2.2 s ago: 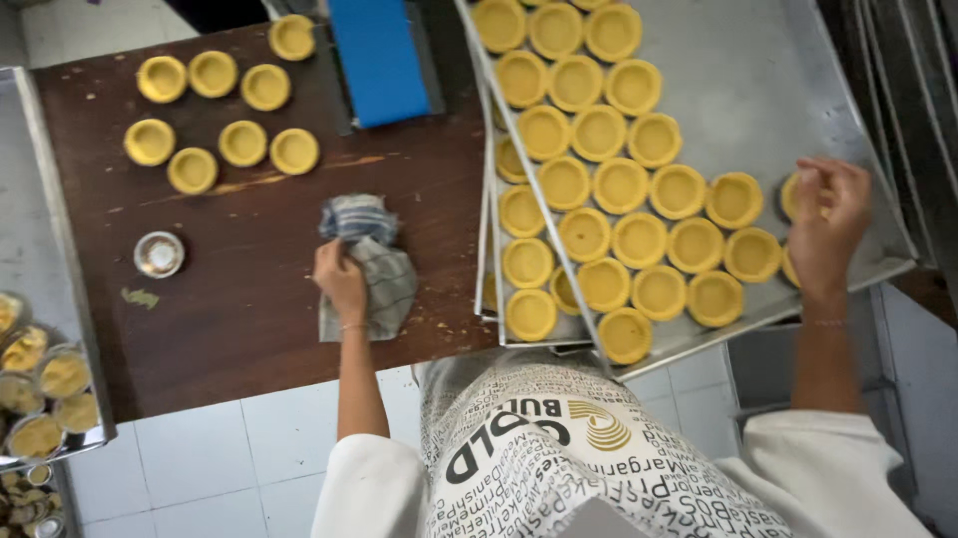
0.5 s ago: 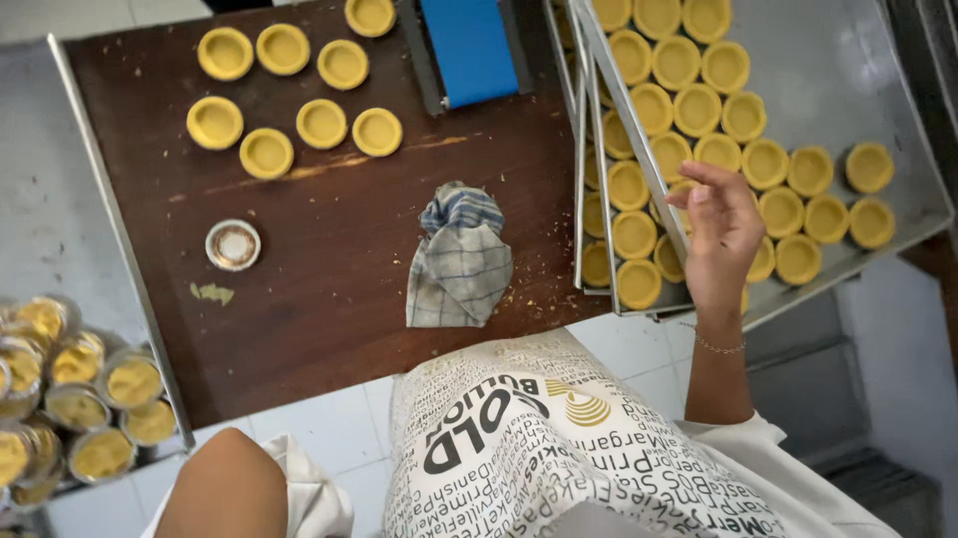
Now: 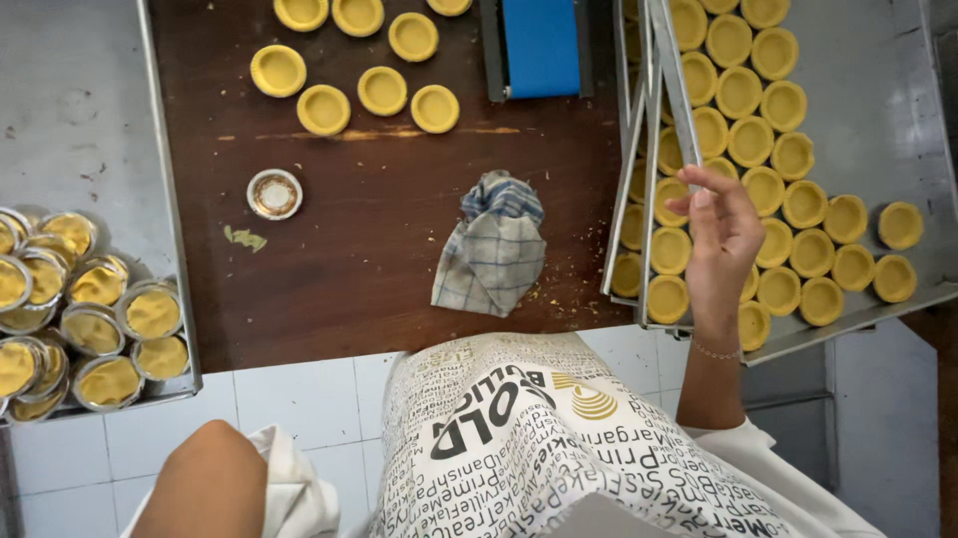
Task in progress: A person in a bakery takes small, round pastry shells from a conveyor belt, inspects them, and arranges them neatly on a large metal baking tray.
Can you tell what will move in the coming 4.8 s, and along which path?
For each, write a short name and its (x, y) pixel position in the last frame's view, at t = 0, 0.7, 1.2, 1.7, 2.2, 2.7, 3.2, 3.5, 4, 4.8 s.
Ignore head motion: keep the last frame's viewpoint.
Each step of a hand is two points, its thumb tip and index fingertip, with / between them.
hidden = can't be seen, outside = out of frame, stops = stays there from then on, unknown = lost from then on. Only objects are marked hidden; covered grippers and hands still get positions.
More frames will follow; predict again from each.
yellow pastry shell: (434, 108) (434, 108) (434, 108) (434, 128) (420, 123) (398, 59) (429, 122) (593, 259) (886, 208) (801, 122)
yellow pastry shell: (382, 91) (382, 91) (382, 91) (382, 91) (382, 91) (396, 51) (425, 114) (603, 254) (902, 207) (861, 109)
yellow pastry shell: (413, 36) (413, 36) (413, 36) (413, 36) (413, 36) (413, 27) (426, 117) (599, 256) (891, 207) (904, 145)
yellow pastry shell: (323, 109) (323, 109) (323, 109) (323, 109) (344, 126) (316, 109) (355, 146) (475, 235) (440, 226) (605, 245)
yellow pastry shell: (278, 70) (278, 70) (278, 70) (278, 70) (278, 70) (284, 66) (352, 139) (480, 232) (451, 225) (625, 240)
left hand: (148, 67)/(155, 73) (113, 519)/(125, 523) (277, 385)/(289, 389) (372, 142)/(366, 127) (379, 169)/(362, 113) (333, 130)/(310, 93) (374, 171)/(349, 127) (477, 249)/(469, 219) (448, 236)/(441, 210) (625, 258)/(594, 232)
right hand: (701, 198)/(690, 177) (671, 248)/(669, 225) (476, 155)/(471, 143) (444, 143)/(446, 121) (428, 162)/(417, 98) (410, 104)/(397, 60) (422, 165)/(426, 111) (585, 269)/(595, 233) (830, 207)/(870, 192) (767, 152)/(761, 112)

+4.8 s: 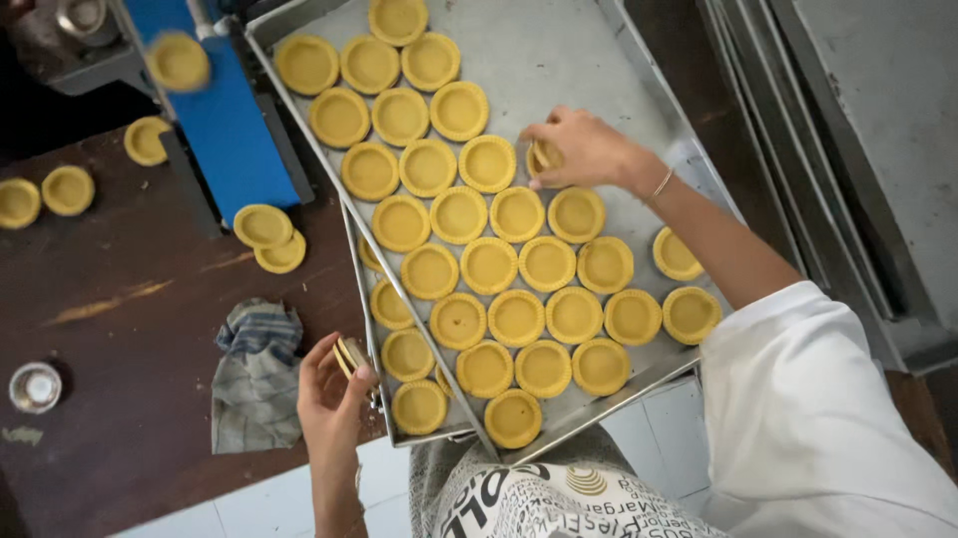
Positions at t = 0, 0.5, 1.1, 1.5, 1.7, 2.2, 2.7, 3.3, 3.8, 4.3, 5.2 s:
yellow pastry shell: (545, 155) (516, 96) (513, 91) (513, 91) (513, 91) (513, 91) (530, 82) (488, 91) stops
yellow pastry shell: (352, 359) (417, 291) (480, 21) outside outside outside outside outside hidden hidden hidden
yellow pastry shell: (352, 359) (418, 294) (475, 44) (474, 50) (474, 50) (474, 50) (480, 31) (446, 11) (446, 11) hidden hidden
yellow pastry shell: (678, 253) (678, 253) (678, 253) (678, 253) (678, 253) (678, 253) (678, 253) (678, 253) (681, 200) (677, 282) (677, 282)
yellow pastry shell: (280, 250) (280, 250) (280, 250) (280, 250) (280, 250) (280, 250) (280, 250) (280, 250) (280, 250) (280, 250) (419, 335)
left hand: (365, 374)/(340, 345) (449, 315)/(411, 272) (496, 63)/(491, 10) (484, 13)/outside (481, 112)/(491, 86) (459, 41)/outside (473, 72)/(494, 30) (480, 103)/(497, 74) (583, 261)/(593, 235) (454, 356)/(459, 327) (429, 344)/(422, 325)
right hand: (530, 194)/(521, 145) (504, 120)/(510, 74) (646, 250)/(625, 237) (666, 272)/(645, 263) (667, 270)/(646, 261) (636, 271)/(618, 260) (496, 139)/(503, 89) (605, 243)/(605, 209) (645, 256)/(658, 213) (645, 344)/(662, 316) (485, 387)/(479, 366)

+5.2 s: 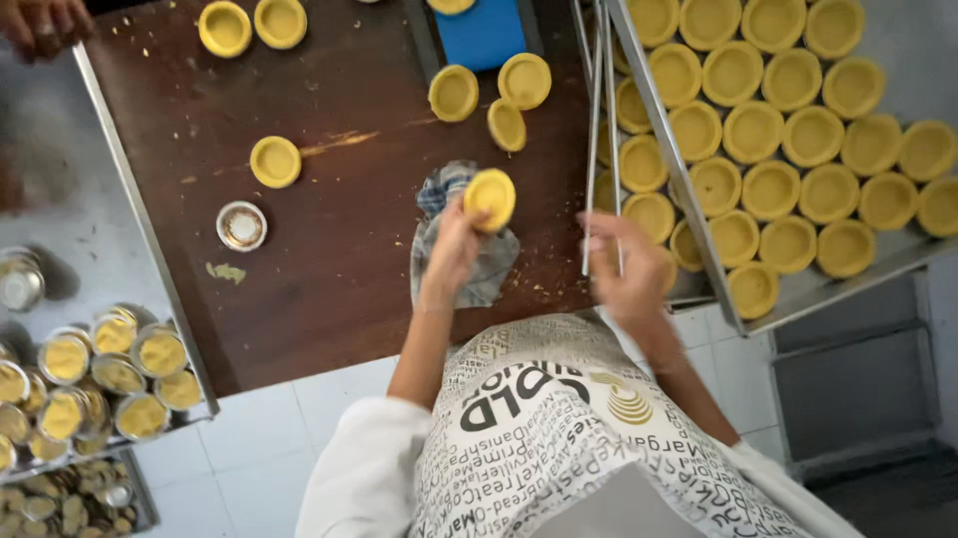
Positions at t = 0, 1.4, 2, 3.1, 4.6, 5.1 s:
yellow pastry shell: (488, 199) (709, 255) (809, 70) hidden (710, 136) (710, 136)
yellow pastry shell: (506, 124) (506, 124) (506, 124) (484, 234) (804, 181) (764, 142)
left hand: (494, 212)/(484, 193) (676, 269)/(665, 216) (457, 194)/(443, 184) (513, 238)/(513, 193) (384, 243)/(369, 229) (346, 189)/(333, 204)
right hand: (580, 253)/(577, 229) (699, 266)/(671, 180) (796, 104)/(819, 66) (513, 278)/(490, 166) (829, 180)/(822, 167) (711, 194)/(717, 171)

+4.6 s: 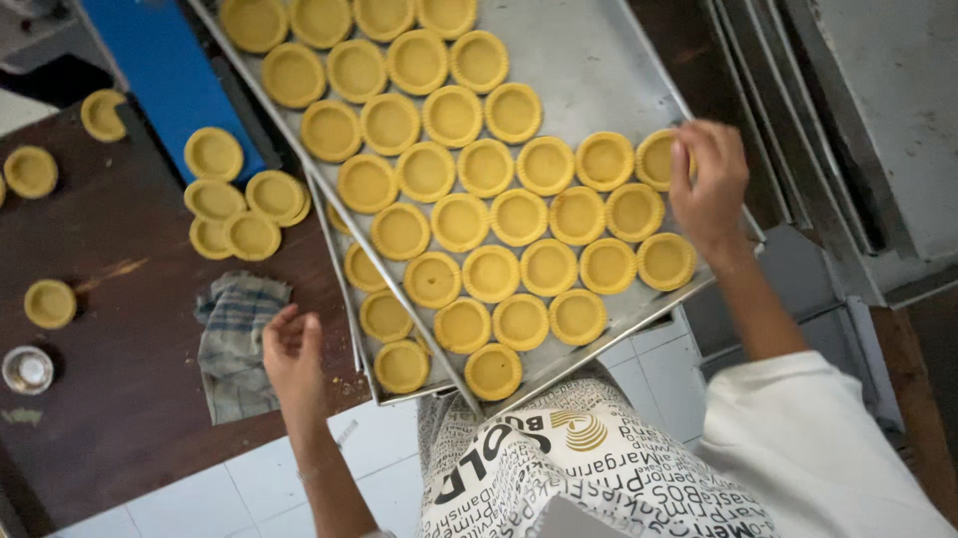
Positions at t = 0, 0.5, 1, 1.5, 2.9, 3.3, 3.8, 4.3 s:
yellow pastry shell: (662, 158) (620, 136) stops
yellow pastry shell: (250, 236) (250, 236) (229, 254) (276, 314) (650, 185) stops
yellow pastry shell: (214, 236) (214, 236) (214, 236) (214, 236) (214, 236) (214, 236) (214, 236) (175, 258)
left hand: (305, 325)/(289, 315) (266, 283)/(260, 301) (249, 267)/(225, 270) (292, 313)/(279, 282) (486, 279)/(470, 256) (344, 357)/(340, 353) (248, 310)/(231, 303) (189, 258)/(165, 265)
right hand: (680, 152)/(673, 143) (591, 193)/(590, 171) (435, 329)/(432, 303) (280, 405)/(301, 319) (652, 151)/(652, 150) (708, 165)/(701, 148) (590, 259)/(597, 228) (497, 347)/(494, 336)

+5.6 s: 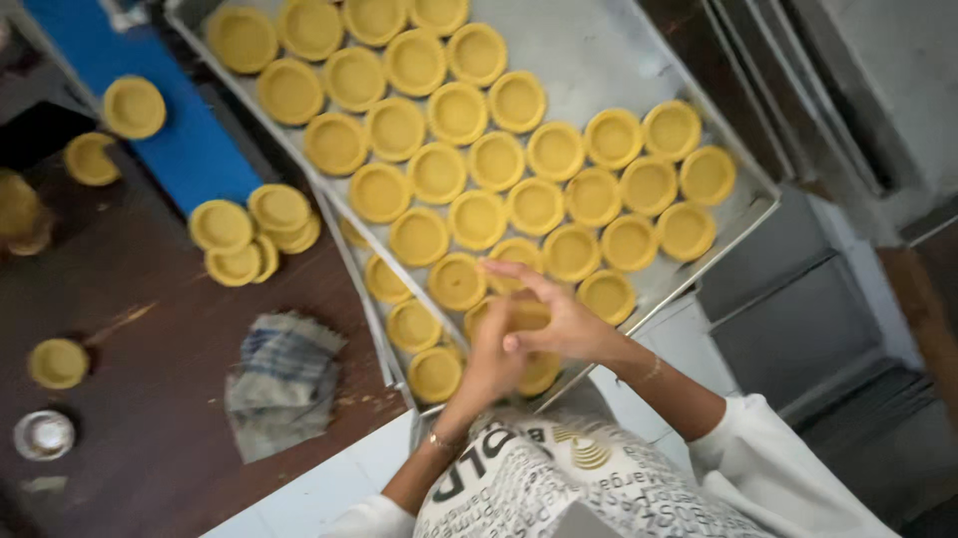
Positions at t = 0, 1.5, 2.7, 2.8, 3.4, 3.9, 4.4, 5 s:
yellow pastry shell: (527, 317) (578, 107) stops
yellow pastry shell: (233, 262) (259, 265) (427, 407) (488, 392) (544, 272) (620, 136) (628, 102) (628, 102)
left hand: (537, 330)/(532, 304) (261, 279)/(244, 283) (461, 414)/(459, 369) (483, 394)/(497, 341) (552, 313)/(542, 258) (455, 326)/(412, 301) (313, 377)/(296, 375) (257, 317)/(234, 329)
right hand: (502, 369)/(484, 273) (433, 397)/(459, 341) (383, 433)/(398, 317) (439, 401)/(440, 299) (538, 327)/(520, 227) (613, 115)/(601, 113) (652, 62)/(654, 55) (468, 360)/(467, 348)

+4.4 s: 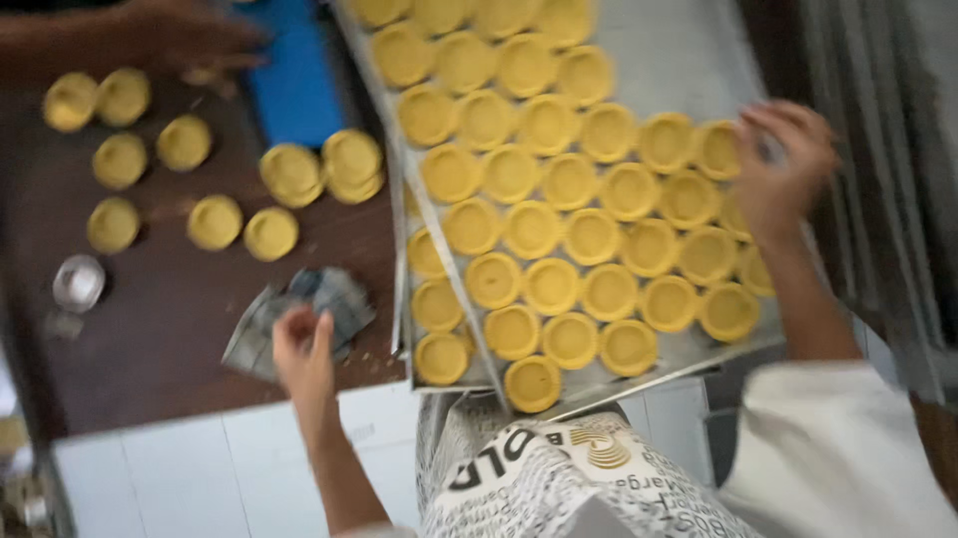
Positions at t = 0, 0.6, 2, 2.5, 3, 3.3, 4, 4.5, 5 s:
yellow pastry shell: (271, 233) (267, 237) (541, 294) (634, 81) (610, 106) stops
yellow pastry shell: (293, 182) (293, 182) (293, 182) (293, 182) (293, 182) (284, 262) (324, 417) (468, 318) (508, 324)
left hand: (318, 319)/(304, 311) (283, 246)/(259, 250) (486, 319)/(478, 278) (364, 319)/(355, 311) (312, 211)/(281, 223) (297, 271)/(309, 258) (372, 400)/(376, 364) (468, 312)/(445, 296) (494, 307)/(488, 281)
right hand: (739, 127)/(743, 121) (468, 352)/(471, 340) (554, 245)/(546, 222) (614, 95)/(628, 72) (562, 263)/(580, 217) (505, 348)/(521, 327) (335, 371)/(364, 302) (498, 334)/(501, 315) (532, 334)/(540, 281)

